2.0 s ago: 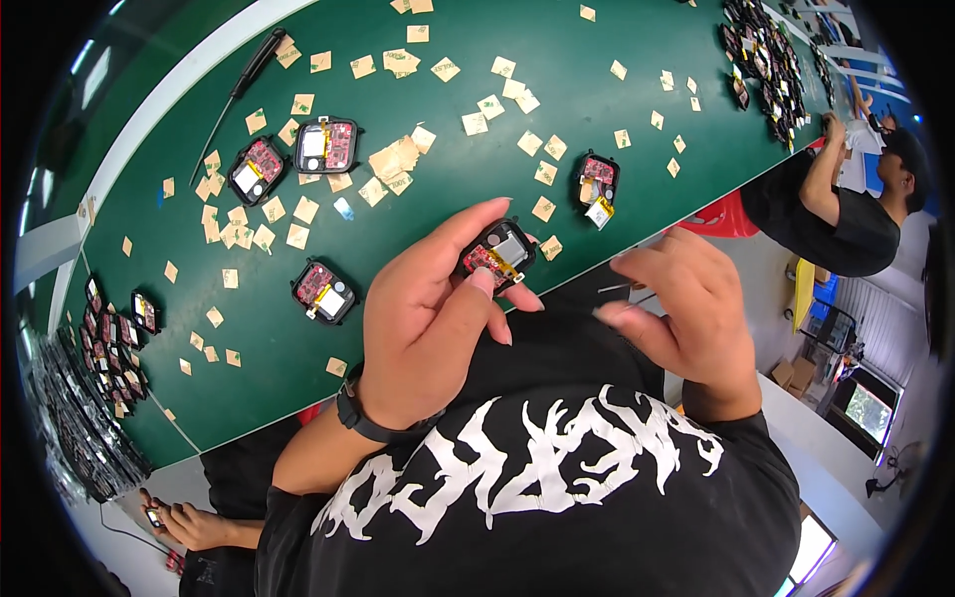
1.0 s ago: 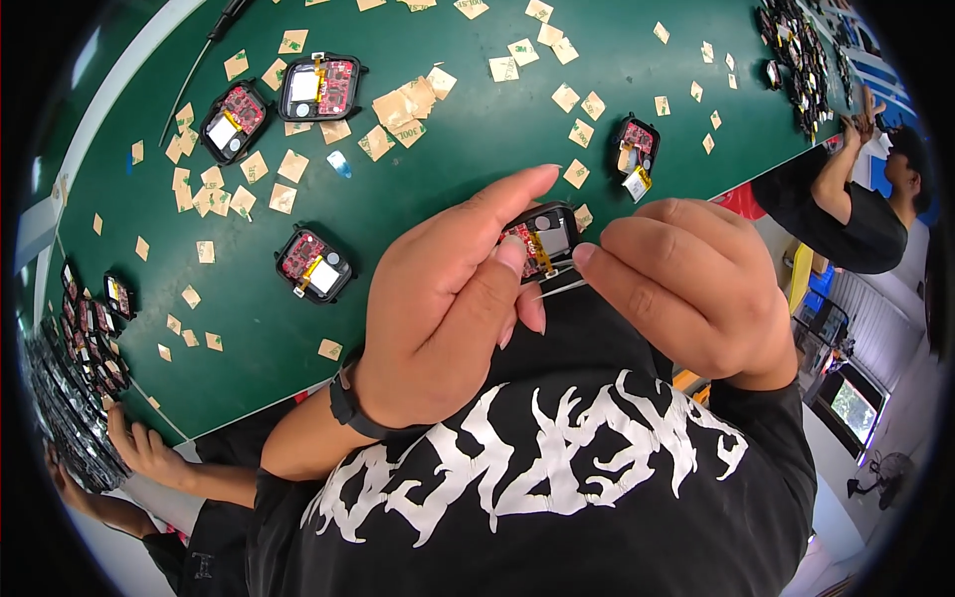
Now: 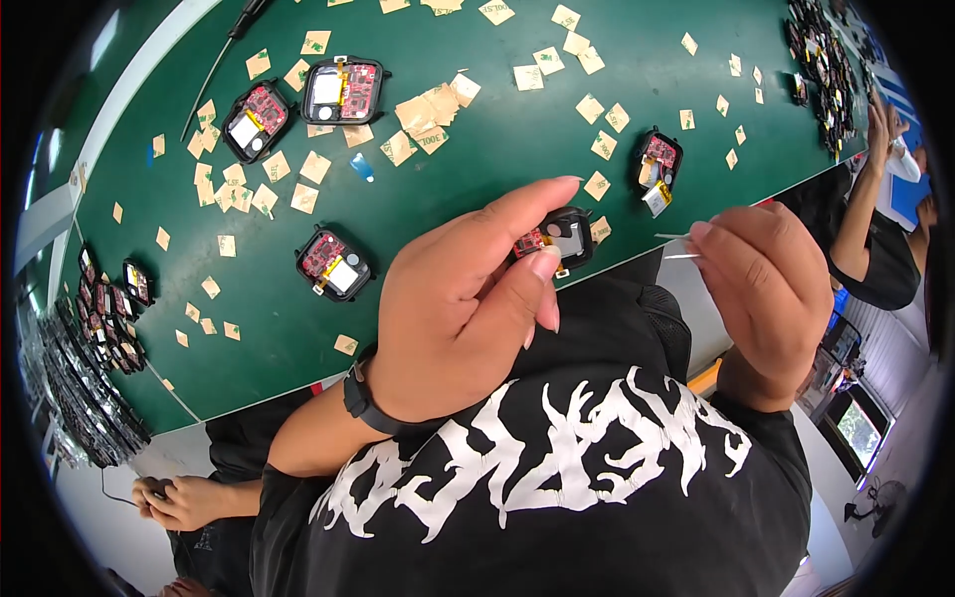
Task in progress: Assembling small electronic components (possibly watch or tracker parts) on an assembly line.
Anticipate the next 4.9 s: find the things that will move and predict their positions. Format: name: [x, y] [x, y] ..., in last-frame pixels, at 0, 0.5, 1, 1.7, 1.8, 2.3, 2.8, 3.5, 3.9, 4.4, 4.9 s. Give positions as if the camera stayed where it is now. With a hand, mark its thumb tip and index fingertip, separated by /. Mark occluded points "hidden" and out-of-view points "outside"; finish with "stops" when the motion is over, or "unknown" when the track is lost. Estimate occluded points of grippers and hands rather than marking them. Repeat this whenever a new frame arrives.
black watch case with red circuit board and battery: [557, 240] [546, 228] [556, 226] [189, 309] [179, 312] [180, 321] stops
black watch case with red circuit board and battery: [657, 164] [657, 164] [657, 164] [659, 164] [667, 163] [599, 327] [569, 204] [560, 192] [569, 199] [573, 203] [572, 210]
metal tweezers: [689, 246] [617, 286] [687, 205] [678, 191] [679, 213] [661, 378] [679, 273] [643, 284] [635, 277] [699, 256] hidden
tan adhesive backing papers: hidden hidden hidden hidden hidden hidden hidden [583, 192] [594, 198] [725, 206] [645, 272]
left hand: [539, 260]/[552, 186] [507, 262]/[542, 163] [517, 269]/[544, 171] [197, 314]/[174, 287] [176, 319]/[148, 301] [601, 271]/[624, 226] [573, 234]/[560, 161] [558, 220]/[544, 172] [565, 226]/[551, 186] [568, 230]/[555, 190] [574, 231]/[559, 193]
right hand: [703, 269]/[709, 232] [647, 276]/[647, 248] [678, 219]/[681, 165] [665, 190]/[671, 119] [667, 197]/[683, 126] [634, 330]/[639, 264] [677, 297]/[669, 249] [611, 247]/[635, 250] [602, 247]/[642, 248] [648, 244]/[677, 205] [621, 243]/[620, 221]

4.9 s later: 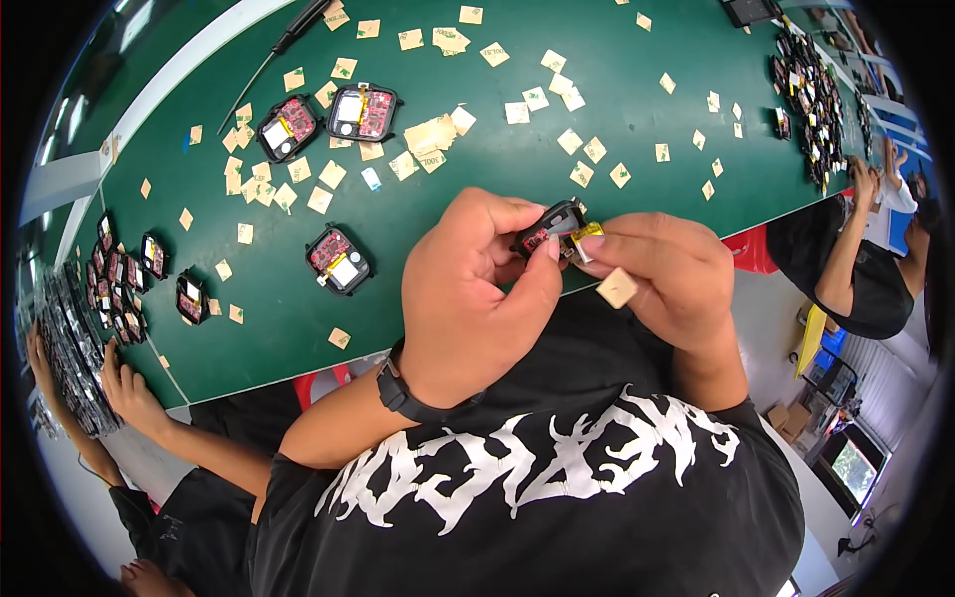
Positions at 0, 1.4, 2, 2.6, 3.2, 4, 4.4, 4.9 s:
black watch case with red circuit board and battery: [552, 231] [559, 250] [557, 257] [505, 273] [168, 348] [154, 375] stops
black watch case with red circuit board and battery: [780, 122] [780, 122] [780, 122] [783, 120] [786, 118] [619, 245] [520, 249] [532, 227]
tan adhesive backing papers: [616, 288] [626, 173] [604, 199] hidden hidden [682, 261] [660, 166] [614, 179]
left hand: [552, 248]/[539, 214] [538, 274]/[542, 239] [548, 272]/[552, 225] [454, 311]/[485, 203] [174, 344]/[169, 337] [530, 271]/[534, 168] [530, 258]/[542, 206] [519, 243]/[533, 181]
right hand: [597, 264]/[592, 239] [565, 252]/[591, 225] [581, 256]/[576, 242] [763, 108]/[777, 95] [779, 116]/[789, 109] [625, 280]/[639, 252] [628, 226]/[616, 191] [622, 232]/[615, 209]

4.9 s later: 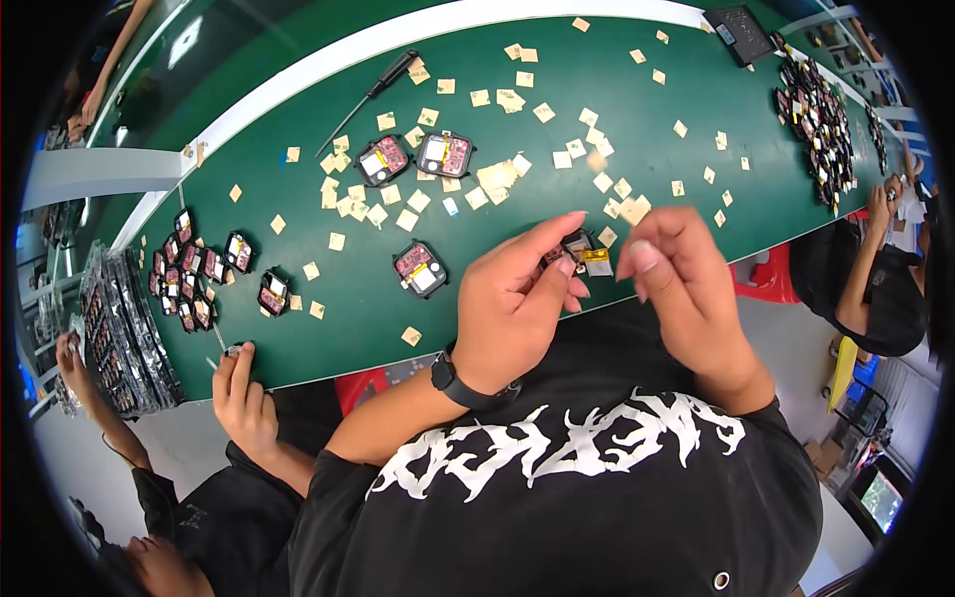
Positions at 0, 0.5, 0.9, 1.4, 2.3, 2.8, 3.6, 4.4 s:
metal tweezers: [645, 269] [638, 284] [633, 281] [656, 291] [625, 281] [635, 277] [631, 288] [627, 284]
tan adhesive backing papers: [634, 210] [608, 240] [620, 238] [635, 237] [626, 234] [621, 233] hidden hidden
left hand: [563, 264]/[574, 215] [564, 256]/[575, 221] [567, 265]/[578, 227] [565, 258]/[583, 229] [566, 266]/[574, 234] [568, 263]/[574, 235] [568, 267]/[570, 239] [566, 268]/[564, 244]
right hand: [642, 251]/[637, 234] [616, 280]/[632, 274] [607, 275]/[622, 273] [639, 268]/[659, 262] [598, 275]/[621, 272] [633, 263]/[645, 258] [601, 279]/[621, 276] [605, 280]/[618, 277]

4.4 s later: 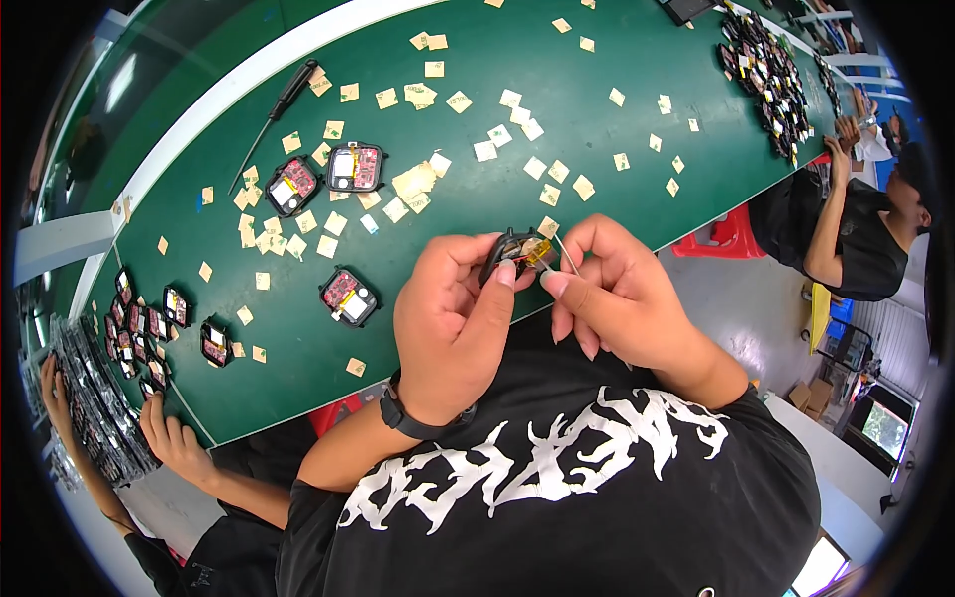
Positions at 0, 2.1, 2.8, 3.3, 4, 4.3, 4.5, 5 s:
black watch case with red circuit board and battery: [516, 257] [517, 280] [538, 280] [545, 286] [544, 288] [545, 291] [542, 287] [541, 282]
metal tweezers: [577, 276] [609, 264] [571, 303] [581, 321] [578, 314] [582, 327] [582, 290] [577, 300]
tan adhesive backing papers: hidden [569, 239] [531, 308] [544, 325] [537, 320] [542, 323] [544, 300] [538, 304]
left hand: [506, 271]/[501, 244] [516, 283]/[517, 255] [525, 299]/[546, 252] [532, 304]/[547, 260] [518, 312]/[549, 264] stops
right hand: [552, 276]/[567, 270] [559, 279]/[572, 250] [574, 289]/[569, 262] [584, 293]/[579, 268] [585, 292]/[575, 269] [591, 296]/[580, 274] [579, 293]/[571, 273] [583, 293]/[574, 266]

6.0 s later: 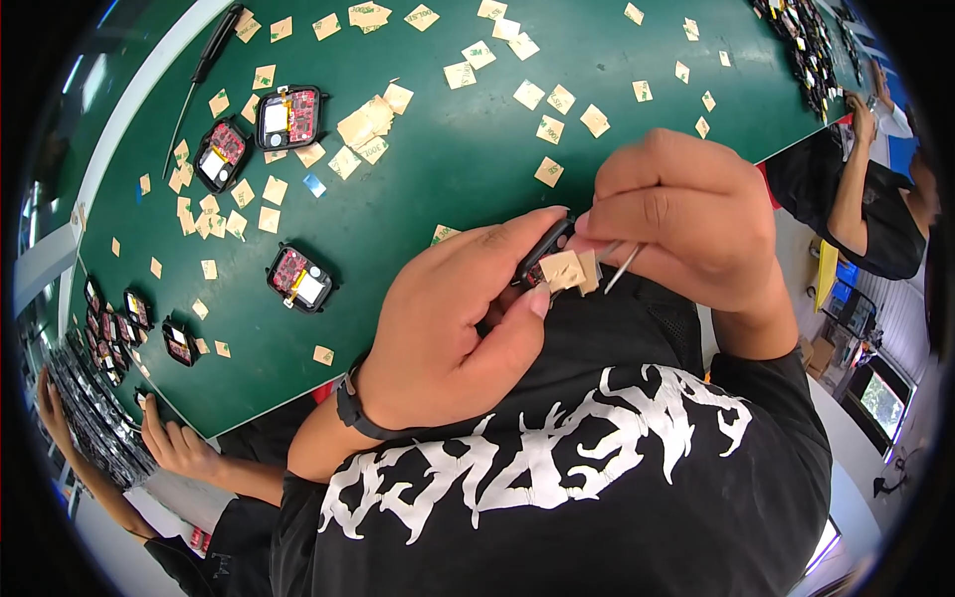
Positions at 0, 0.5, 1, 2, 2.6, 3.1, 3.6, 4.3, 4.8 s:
black watch case with red circuit board and battery: [546, 254] [527, 276] [501, 257] [526, 240] [528, 228] [527, 226] [526, 240] [505, 282] [185, 341]
metal tweezers: [622, 261] [587, 185] [655, 280] hidden [630, 261] [623, 224] [611, 191] hidden hidden
tan adhesive backing papers: [567, 270] [524, 197] [621, 301] [641, 223] [598, 265] [603, 201] [593, 159] hidden hidden
left hand: [517, 293]/[551, 217] [515, 300]/[540, 234] [488, 234]/[516, 218] [523, 247]/[526, 203] [524, 246]/[536, 183] [526, 252]/[527, 181] [523, 263]/[532, 198] [515, 296]/[527, 250] [190, 350]/[169, 326]
right hand: [598, 250]/[595, 222] [558, 252]/[586, 205] [594, 318]/[591, 260] [582, 252]/[586, 242] [572, 240]/[563, 222] [565, 225]/[567, 233] [539, 243]/[568, 216] [773, 47]/[781, 97] [778, 33]/[775, 39]

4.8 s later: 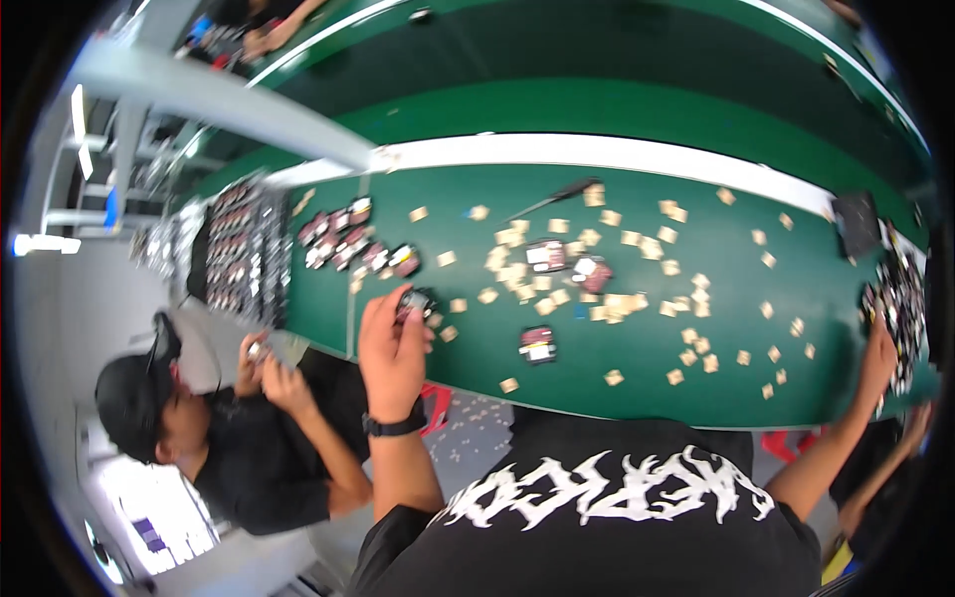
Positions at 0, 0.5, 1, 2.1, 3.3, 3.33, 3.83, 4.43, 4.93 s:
black watch case with red circuit board and battery: [416, 306] [382, 293] stops
black watch case with red circuit board and battery: [868, 298] [868, 292] [750, 344] [653, 371] [653, 378] [652, 378] [652, 380] [655, 382] [648, 374]
metal tweezers: hidden hidden [732, 420] [662, 428] hidden hidden hidden hidden hidden
tan adhesive backing papers: hidden hidden [713, 415] [657, 380] [729, 368] [730, 367] [742, 348] hidden hidden
left hand: [417, 313]/[413, 289] [383, 301]/[361, 288] [640, 363]/[650, 321] [637, 384]/[654, 339] [644, 384]/[652, 317] [643, 384]/[651, 317] [642, 386]/[654, 325] [647, 392]/[663, 334] [640, 376]/[651, 359]
right hand: [878, 320]/[876, 323] [868, 310]/[872, 287] [747, 390]/[749, 384] [660, 397]/[653, 407] [733, 367]/[709, 389] [733, 368]/[710, 390] [734, 360]/[716, 348] [667, 386]/[669, 374] [662, 396]/[668, 389]

